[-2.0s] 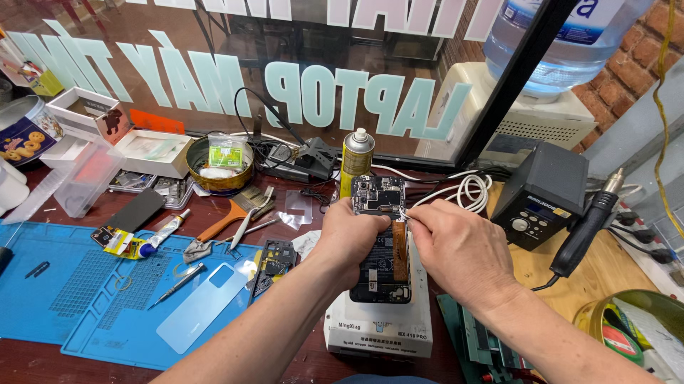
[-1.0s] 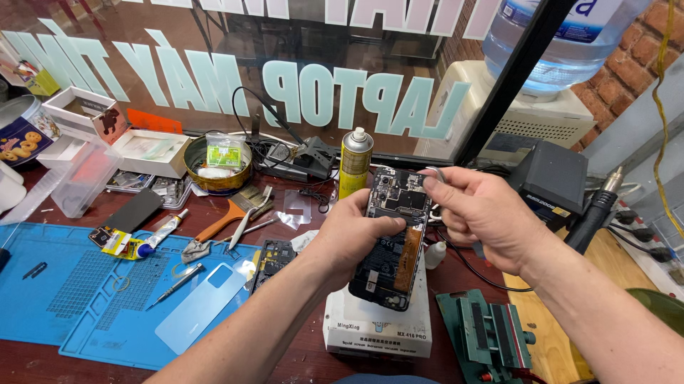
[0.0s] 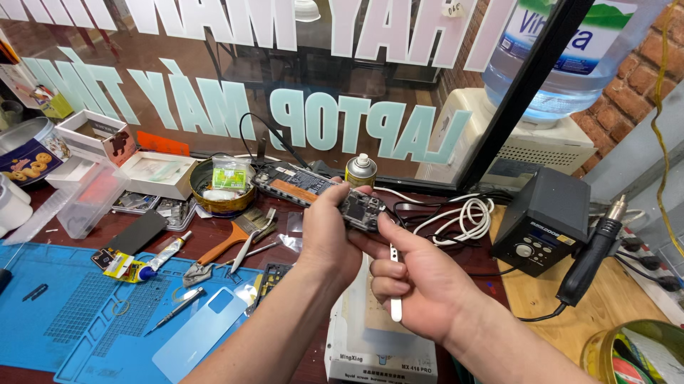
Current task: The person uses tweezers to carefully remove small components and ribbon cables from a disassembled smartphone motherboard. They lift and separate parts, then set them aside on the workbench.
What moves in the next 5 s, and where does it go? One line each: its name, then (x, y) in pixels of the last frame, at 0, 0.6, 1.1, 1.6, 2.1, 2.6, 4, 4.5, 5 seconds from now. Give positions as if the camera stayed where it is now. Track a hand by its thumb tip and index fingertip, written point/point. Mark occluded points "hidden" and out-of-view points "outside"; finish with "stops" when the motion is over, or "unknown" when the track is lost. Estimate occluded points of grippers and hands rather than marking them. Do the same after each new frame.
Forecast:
opened black smartphone: (318, 193) (328, 210) (344, 202) (344, 213) (345, 194) (346, 194) (351, 187) stops
curved metal tweezers: (394, 272) (422, 251) (403, 214) (391, 227) (375, 243) (376, 244) (390, 237) (390, 236) (419, 211)
left hand: (342, 182)/(346, 180) (294, 181)/(349, 201) (311, 178)/(362, 176) (313, 190)/(368, 184) (301, 178)/(367, 181) (302, 173)/(370, 182) (307, 169)/(374, 171) (302, 167)/(374, 170) (301, 168)/(374, 171)
right hand: (390, 220)/(366, 237) (414, 214)/(398, 213) (393, 212)/(380, 194) (385, 227)/(372, 203) (371, 250)/(356, 218) (368, 251)/(358, 222) (379, 246)/(380, 241) (386, 246)/(386, 244) (416, 207)/(405, 213)

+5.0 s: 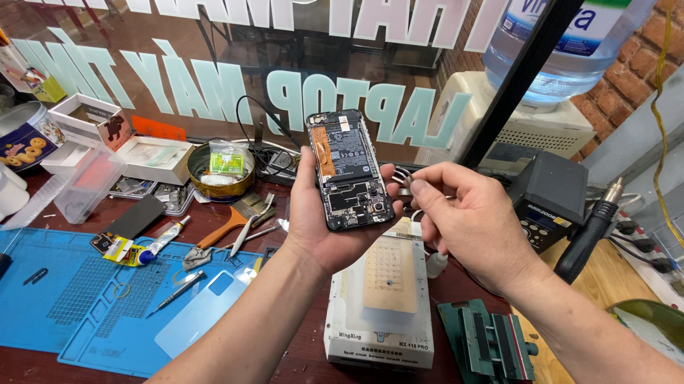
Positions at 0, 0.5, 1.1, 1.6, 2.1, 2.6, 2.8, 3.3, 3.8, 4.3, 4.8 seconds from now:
opened black smartphone: (348, 170) (351, 169) (352, 172) (345, 170) (349, 190) (351, 197) (347, 188) (348, 179) (351, 172) (351, 180) (353, 184)
curved metal tweezers: (419, 190) (419, 196) (418, 195) (417, 208) (407, 214) (405, 215) (390, 228) (382, 231) (381, 236) (378, 234) (372, 231)
left hand: (300, 148)/(374, 150) (302, 145)/(375, 152) (304, 149)/(378, 158) (299, 148)/(365, 149) (307, 172)/(368, 177) (306, 177)/(371, 183) (303, 174)/(370, 175) (305, 161)/(369, 163) (308, 153)/(370, 158) (310, 163)/(369, 164) (313, 165)/(375, 169)
right hand: (416, 186)/(405, 192) (413, 198)/(399, 193) (413, 196)/(400, 194) (410, 211)/(393, 198) (403, 225)/(385, 196) (397, 225)/(379, 196) (387, 236)/(376, 213) (380, 239)/(368, 211) (377, 242)/(367, 215) (375, 241)/(363, 211) (376, 237)/(366, 216)

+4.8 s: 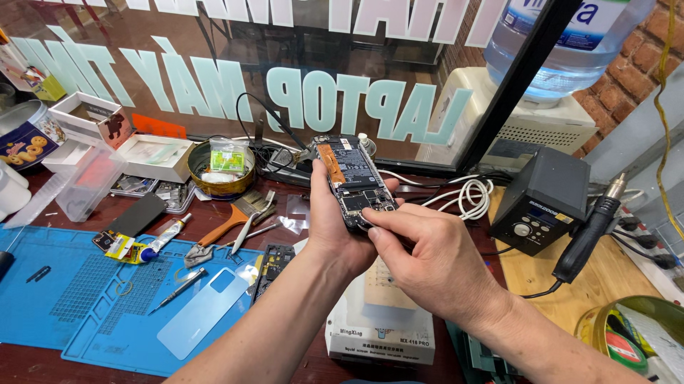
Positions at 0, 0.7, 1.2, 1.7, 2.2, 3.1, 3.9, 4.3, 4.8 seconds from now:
opened black smartphone: (353, 180) (351, 175) (365, 176) (360, 188) (358, 177) (376, 255) (373, 242) (374, 244) (371, 238)
curved metal tweezers: (372, 227) (372, 224) (415, 187) (431, 204) (432, 234) (446, 201) (429, 202) (428, 214) (427, 219)
left hand: (313, 161)/(375, 165) (310, 159)/(371, 160) (324, 159)/(391, 162) (323, 168)/(365, 169) (332, 177)/(352, 174) (331, 162)/(348, 197) (379, 200)/(384, 204) (388, 209)/(386, 209) (388, 207)/(379, 203)
right hand: (376, 234)/(366, 212) (375, 235)/(362, 208) (391, 198)/(392, 186) (425, 193)/(411, 203) (423, 199)/(421, 200) (427, 207)/(406, 196) (424, 204)/(409, 199) (421, 217)/(409, 206) (417, 221)/(402, 205)

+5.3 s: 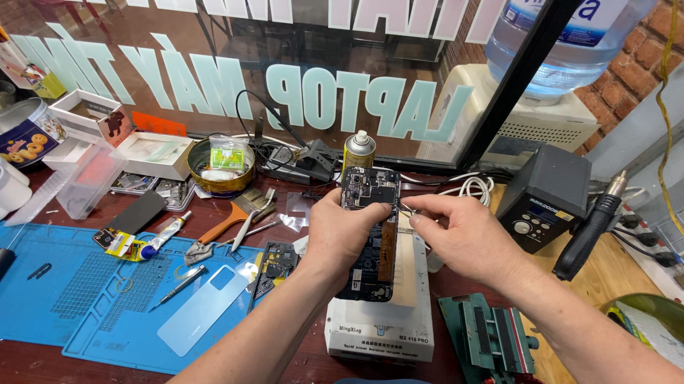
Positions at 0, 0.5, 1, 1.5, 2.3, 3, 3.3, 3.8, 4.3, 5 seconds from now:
opened black smartphone: (368, 235) (379, 237) (381, 235) (379, 244) (381, 235) (382, 234) (382, 236) (380, 241) (391, 235) (384, 242)
curved metal tweezers: (423, 218) (434, 201) (415, 204) (411, 205) (433, 198) (423, 199) (414, 200) (413, 201) (435, 197) (436, 228)
left hand: (389, 207)/(380, 199) (383, 206)/(381, 202) (390, 216)/(384, 204) (388, 227)/(384, 212) (396, 219)/(387, 204) (392, 215)/(385, 202) (391, 216)/(386, 205) (385, 220)/(384, 206) (386, 213)/(391, 205) (373, 213)/(382, 209)
right hand: (412, 219)/(404, 206) (413, 205)/(407, 180) (405, 213)/(404, 176) (402, 215)/(386, 179) (407, 205)/(409, 193) (405, 206)/(404, 176) (404, 207)/(400, 177) (404, 207)/(393, 174) (416, 195)/(407, 187) (413, 206)/(408, 205)

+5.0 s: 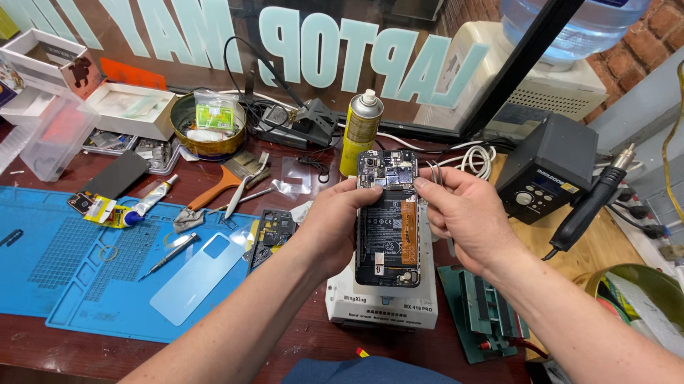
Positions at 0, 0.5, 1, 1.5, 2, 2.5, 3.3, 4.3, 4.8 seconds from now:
opened black smartphone: (387, 219) (386, 224) (396, 226) (401, 226) (403, 229) (403, 227) (404, 229) (404, 233) (405, 234)
curved metal tweezers: (442, 205) (441, 213) (450, 216) (457, 218) (457, 218) (458, 219) (457, 219) (425, 210) (424, 211)
left hand: (377, 188)/(386, 184) (376, 197)/(387, 189) (386, 201)/(394, 193) (393, 202)/(404, 192) (393, 203)/(403, 195) (395, 203)/(404, 192) (394, 209)/(404, 197) stops
right hand: (420, 182)/(413, 180) (421, 189)/(414, 188) (432, 189)/(423, 189) (440, 191)/(431, 191) (441, 193)/(432, 190) (440, 192)/(435, 193) (440, 193)/(431, 193) (414, 212)/(415, 204) (414, 213)/(417, 207)

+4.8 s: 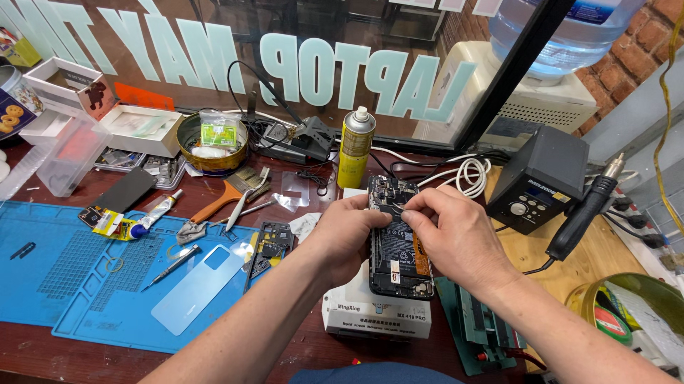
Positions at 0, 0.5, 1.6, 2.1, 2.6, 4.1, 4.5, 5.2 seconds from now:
opened black smartphone: (399, 237) (400, 244) (401, 235) (393, 237) (392, 230) (383, 234) (378, 229) (378, 231)
curved metal tweezers: (417, 213) (409, 191) (403, 209) (401, 216) (446, 190) (438, 200) (423, 209) (427, 210)
left hand: (389, 216)/(398, 204) (389, 224)/(399, 212) (394, 211)/(400, 196) (384, 215)/(394, 204) (384, 205)/(391, 195) (394, 198)/(389, 198) (387, 200)/(381, 196) (386, 201)/(382, 195)
right hand: (407, 216)/(410, 210) (414, 196)/(421, 195) (407, 215)/(417, 211) (402, 220)/(409, 215) (431, 194)/(426, 190) (414, 208)/(410, 198) (413, 214)/(414, 202) (414, 211)/(414, 193)

